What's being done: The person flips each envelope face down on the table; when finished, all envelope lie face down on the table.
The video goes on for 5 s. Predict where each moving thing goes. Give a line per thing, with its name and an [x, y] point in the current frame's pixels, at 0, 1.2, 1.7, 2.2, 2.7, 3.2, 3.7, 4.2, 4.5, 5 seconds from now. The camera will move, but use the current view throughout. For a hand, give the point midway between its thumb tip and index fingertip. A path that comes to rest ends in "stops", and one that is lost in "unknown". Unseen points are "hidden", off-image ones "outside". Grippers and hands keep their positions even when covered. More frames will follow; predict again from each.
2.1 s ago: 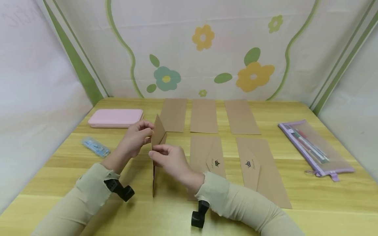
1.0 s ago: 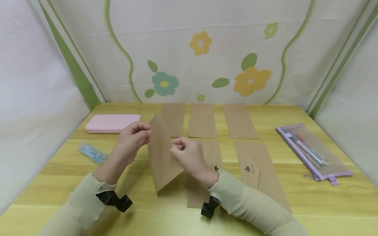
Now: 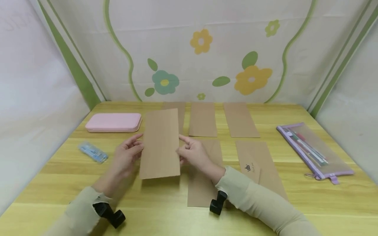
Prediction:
brown paper envelope: [161, 143] [159, 167] stops
brown paper envelope: [206, 170] [206, 170] [206, 170] [206, 170] [206, 170] [206, 170] [206, 170] [205, 169] [203, 167] [188, 165]
left hand: [144, 140] [142, 164] [141, 164] [145, 150] [171, 149] [188, 153] [191, 156] [190, 153] [187, 153] [173, 150]
right hand: [177, 143] [174, 166] [175, 165] [187, 147] [210, 153] [221, 161] [222, 159] [220, 160] [216, 160] [199, 160]

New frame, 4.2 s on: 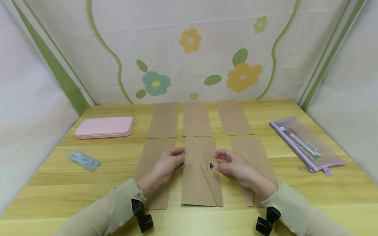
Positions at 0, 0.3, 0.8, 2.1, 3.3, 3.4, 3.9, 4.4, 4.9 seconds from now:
brown paper envelope: [201, 170] [199, 168] [184, 167] [184, 162] [185, 162] [185, 161] [189, 160] [188, 139] [183, 133]
left hand: [185, 155] [182, 155] [168, 152] [183, 139] [182, 140] [183, 139] [188, 137] [169, 133] [162, 139]
right hand: [216, 160] [212, 160] [194, 161] [189, 152] [190, 188] [192, 188] [199, 180] [214, 157] [215, 151]

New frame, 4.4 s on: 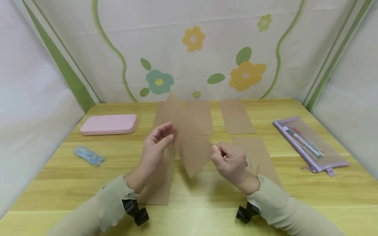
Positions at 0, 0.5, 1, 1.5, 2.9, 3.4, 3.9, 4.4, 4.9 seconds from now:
brown paper envelope: [189, 136] [185, 130] [185, 131] [199, 159] [199, 168] stops
left hand: [171, 130] [165, 136] [166, 136] [182, 157] [182, 166] [183, 164] [192, 150] [216, 152] [233, 154]
right hand: [215, 154] [217, 149] [215, 154] [218, 162] [214, 157] [215, 156] [228, 144] [248, 142] [264, 147]

